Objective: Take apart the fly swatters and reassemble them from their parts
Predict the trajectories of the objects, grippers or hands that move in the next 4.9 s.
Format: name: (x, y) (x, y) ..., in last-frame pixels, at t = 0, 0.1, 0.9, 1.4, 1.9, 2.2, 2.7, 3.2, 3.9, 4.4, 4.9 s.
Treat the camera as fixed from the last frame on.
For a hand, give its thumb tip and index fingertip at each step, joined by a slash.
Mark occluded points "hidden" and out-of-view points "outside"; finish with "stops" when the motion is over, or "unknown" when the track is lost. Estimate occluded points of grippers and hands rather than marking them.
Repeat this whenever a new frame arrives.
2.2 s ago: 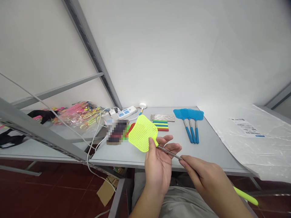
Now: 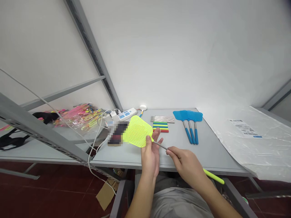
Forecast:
neon yellow telescopic fly swatter: (165, 148) (165, 149) (152, 145) (165, 144) (152, 146) (155, 142) (150, 134) (150, 129) (142, 127) (143, 127) (153, 129)
left hand: (149, 136)/(157, 133) (149, 136)/(159, 135) (136, 133)/(144, 131) (165, 141)/(174, 143) (134, 137)/(140, 140) (163, 141)/(169, 146) (167, 133)/(174, 137) (158, 126)/(167, 128) (135, 121)/(144, 125) (146, 124)/(154, 126) (170, 129)/(171, 122)
right hand: (170, 151)/(169, 158) (169, 151)/(169, 161) (176, 156)/(179, 165) (179, 152)/(176, 158) (193, 157)/(195, 164) (190, 156)/(191, 163) (205, 149)/(201, 149) (213, 148)/(212, 146) (220, 145)/(218, 145) (220, 147)/(219, 148) (214, 147)/(212, 148)

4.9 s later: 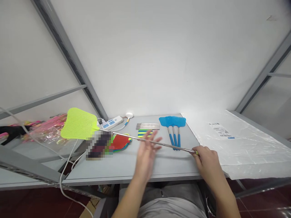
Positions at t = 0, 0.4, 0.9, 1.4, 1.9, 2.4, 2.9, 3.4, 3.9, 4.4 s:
neon yellow telescopic fly swatter: (136, 138) (133, 159) (143, 155) (154, 153) (159, 146) (166, 130) (167, 124) (171, 125) (171, 128) (171, 129)
left hand: (147, 139)/(150, 132) (68, 155)/(82, 143) (120, 145)/(128, 136) (146, 143)/(155, 140) (156, 133)/(165, 134) (165, 117)/(173, 120) (166, 111)/(173, 116) (167, 124)/(170, 124) (169, 136)/(173, 137) (168, 136)/(174, 133)
right hand: (193, 152)/(192, 153) (186, 159)/(187, 157) (168, 165)/(170, 161) (163, 163)/(165, 168) (163, 154)/(161, 158) (169, 142)/(168, 140) (171, 137)/(171, 141) (174, 136)/(175, 138) (173, 137)/(175, 139) (173, 138)/(173, 137)

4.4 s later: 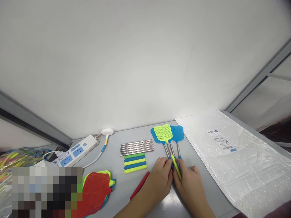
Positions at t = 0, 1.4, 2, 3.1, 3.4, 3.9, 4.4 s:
red handle grip: (140, 185) hidden (130, 208) (137, 200) outside outside outside
neon yellow handle grip: (135, 169) (135, 169) (135, 169) (135, 169) (132, 174) (134, 172) (154, 157)
telescopic metal rod: hidden hidden (137, 145) (130, 146) (128, 173) (129, 170) (148, 153)
left hand: (172, 171)/(178, 163) (154, 190)/(150, 183) (143, 194)/(143, 194) (138, 189)/(139, 181) (140, 195)/(142, 191) (145, 207)/(145, 205) (142, 198)/(143, 185)
right hand: (177, 168)/(174, 163) (162, 156)/(163, 154) (136, 144)/(138, 146) (135, 147)/(135, 146) (136, 173)/(137, 171) (135, 172)/(137, 172) (152, 160)/(155, 156)

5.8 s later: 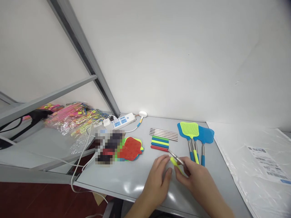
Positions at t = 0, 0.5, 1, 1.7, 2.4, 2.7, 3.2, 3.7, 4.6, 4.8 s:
red handle grip: (159, 148) (159, 148) (159, 148) (159, 148) (159, 148) (159, 148) (159, 148) (153, 160) (163, 152) (163, 152)
neon yellow handle grip: (175, 163) (164, 167) (168, 166) (167, 168) (162, 169) (163, 177) (159, 178) (120, 166) (119, 171) (121, 170)
telescopic metal rod: (178, 159) (172, 162) (174, 158) (185, 149) (173, 156) (173, 165) (169, 165) (122, 150) (117, 155) (122, 153)
red swatter head: (130, 148) (130, 148) (130, 148) (130, 148) (130, 148) (130, 148) (130, 148) (130, 148) (130, 148) (129, 156)
left hand: (169, 169)/(172, 158) (158, 162)/(157, 166) (170, 172)/(174, 171) (169, 169)/(169, 175) (166, 171)/(168, 175) (165, 179)/(165, 189) (161, 180)/(163, 189) (128, 161)/(125, 169) (123, 166)/(123, 167) (126, 166)/(124, 154)
right hand: (176, 168)/(178, 167) (169, 170)/(171, 166) (170, 164)/(170, 165) (185, 143)/(180, 154) (169, 152)/(164, 149) (179, 141)/(177, 159) (171, 144)/(168, 163) (156, 159)/(155, 156) (140, 153)/(140, 153) (139, 155)/(136, 155)

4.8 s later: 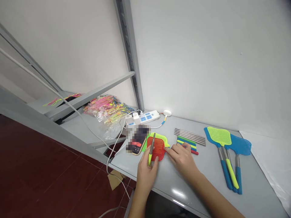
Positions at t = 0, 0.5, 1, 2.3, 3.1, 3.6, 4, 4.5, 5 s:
neon yellow handle grip: (150, 160) (144, 162) (147, 157) (154, 163) hidden hidden hidden hidden hidden
telescopic metal rod: (152, 145) (147, 150) (150, 146) (157, 150) outside outside outside outside outside
neon yellow swatter head: (161, 140) (161, 143) (161, 153) (229, 163) outside outside outside outside outside
red swatter head: (156, 149) (153, 145) (154, 141) (158, 142) stops
left hand: (157, 157)/(154, 146) (149, 156)/(148, 147) (151, 151)/(150, 142) (160, 157)/(162, 155) outside outside outside outside outside
right hand: (170, 150)/(165, 149) (165, 149)/(165, 138) (174, 154)/(167, 152) (239, 176)/(232, 168) outside outside outside outside outside

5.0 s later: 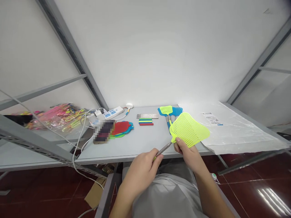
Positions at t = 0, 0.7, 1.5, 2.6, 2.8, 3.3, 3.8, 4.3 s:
neon yellow handle grip: hidden hidden (112, 154) (91, 146) (100, 145) (110, 139) (104, 146) (81, 154)
telescopic metal rod: (163, 150) (162, 154) (172, 141) (166, 141) (178, 146) (184, 143) (182, 145) (168, 146)
neon yellow swatter head: (189, 130) (194, 140) (235, 126) (237, 129) (247, 142) (245, 143) (241, 143) (243, 132)
left hand: (161, 155)/(158, 165) (158, 158)/(154, 167) (144, 150)/(143, 153) (143, 144)/(143, 145) (152, 146)/(152, 146) (157, 158)/(159, 162) (151, 145)/(157, 155) (131, 144)/(134, 157)
right hand: (177, 138)/(181, 152) (168, 143)/(170, 150) (196, 126)/(201, 137) (201, 130)/(202, 142) (167, 140)/(170, 150) (176, 135)/(180, 148) (168, 139)/(174, 151) (172, 139)/(180, 149)

